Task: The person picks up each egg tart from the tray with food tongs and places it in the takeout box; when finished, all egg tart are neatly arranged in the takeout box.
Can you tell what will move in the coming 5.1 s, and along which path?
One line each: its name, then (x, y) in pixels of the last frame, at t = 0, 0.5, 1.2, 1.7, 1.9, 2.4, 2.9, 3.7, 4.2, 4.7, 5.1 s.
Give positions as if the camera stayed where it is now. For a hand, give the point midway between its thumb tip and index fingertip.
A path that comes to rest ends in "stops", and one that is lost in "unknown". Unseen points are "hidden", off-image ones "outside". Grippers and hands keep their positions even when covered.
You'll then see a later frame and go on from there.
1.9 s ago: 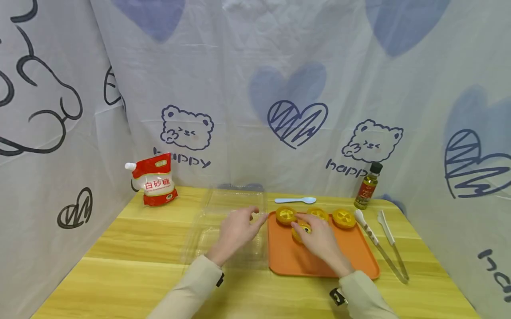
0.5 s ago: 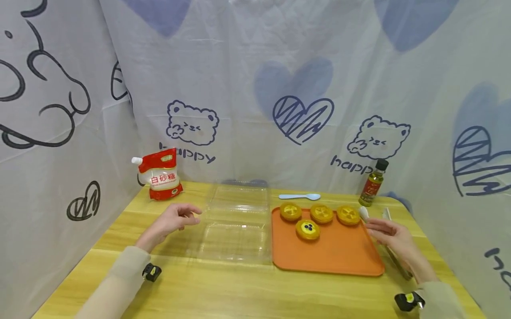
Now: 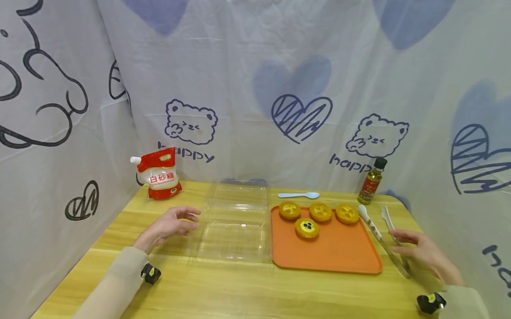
white-tipped food tongs: (386, 239) (386, 239) (388, 237) (387, 230) (382, 226) (378, 228) (371, 225) (371, 225) (367, 217) (359, 213) (346, 211)
yellow egg tart: (347, 214) (347, 214) (347, 214) (347, 214) (347, 214) (347, 214) (347, 214) (348, 211) (344, 205) (334, 201) (321, 199)
right hand: (381, 235) (383, 244) (385, 240) (384, 236) (383, 234) (382, 231) (377, 229) (379, 229) (374, 224) (367, 219) (355, 216)

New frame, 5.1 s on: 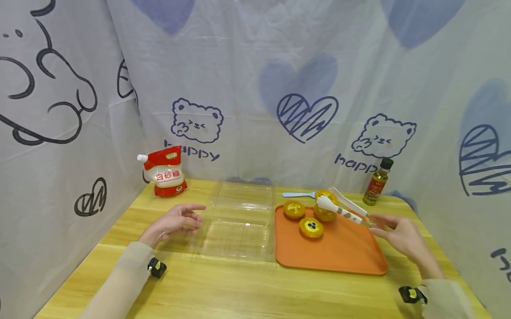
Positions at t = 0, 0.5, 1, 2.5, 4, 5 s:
white-tipped food tongs: (351, 211) (335, 210) (321, 211) (277, 220) (252, 223) (244, 224)
yellow egg tart: (326, 198) (310, 198) (296, 200) (251, 214) (225, 222) (219, 225)
right hand: (360, 217) (345, 216) (335, 216) (290, 222) (264, 221) (258, 219)

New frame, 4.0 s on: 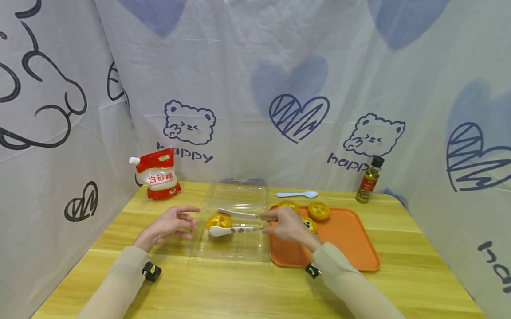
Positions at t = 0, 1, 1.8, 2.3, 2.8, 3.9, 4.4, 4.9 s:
white-tipped food tongs: (246, 223) (239, 225) (244, 224) (245, 224) (259, 219) (300, 218) (320, 218) (331, 224)
right hand: (258, 221) (252, 220) (256, 221) (258, 221) (273, 218) (312, 220) (331, 220) (340, 224)

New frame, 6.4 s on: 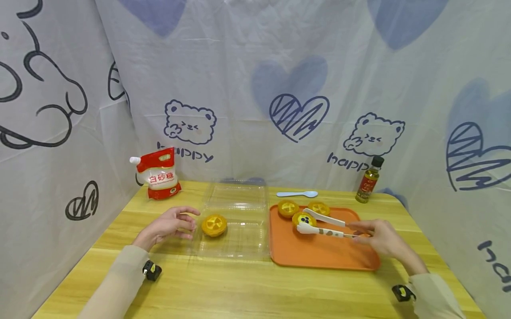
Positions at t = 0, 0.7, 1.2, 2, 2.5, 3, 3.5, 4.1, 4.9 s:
white-tipped food tongs: (332, 227) (317, 222) (303, 219) (281, 224) (267, 230) (257, 237) (250, 239) (261, 234) (252, 236)
blueberry egg tart: (303, 222) (289, 217) (274, 214) (252, 222) (239, 230) (230, 242) (225, 243) (225, 242) (216, 244)
right hand: (342, 227) (329, 223) (316, 219) (296, 223) (282, 227) (271, 232) (265, 232) (275, 226) (268, 228)

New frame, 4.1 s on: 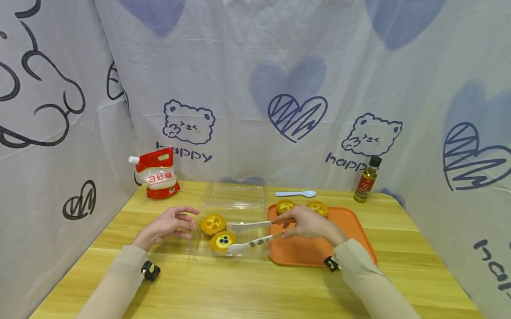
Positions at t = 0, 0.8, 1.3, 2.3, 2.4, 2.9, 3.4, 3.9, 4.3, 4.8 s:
white-tipped food tongs: (259, 234) (251, 236) (253, 234) (281, 218) (285, 218) (307, 216) (320, 218) (337, 217) (345, 216) (340, 216)
right hand: (273, 226) (266, 228) (268, 227) (293, 217) (297, 216) (318, 216) (330, 219) (345, 218) stops

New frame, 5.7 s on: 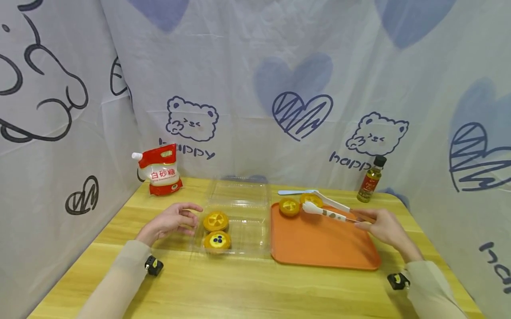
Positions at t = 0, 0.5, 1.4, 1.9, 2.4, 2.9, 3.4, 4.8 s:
white-tipped food tongs: (335, 211) (323, 212) (296, 213) (285, 214) (273, 218) (266, 221) (264, 222) (274, 219)
yellow egg tart: (311, 203) (298, 204) (269, 206) (258, 209) (246, 214) (243, 221) stops
right hand: (346, 214) (334, 216) (308, 215) (296, 217) (285, 216) (279, 218) (276, 219) (285, 218)

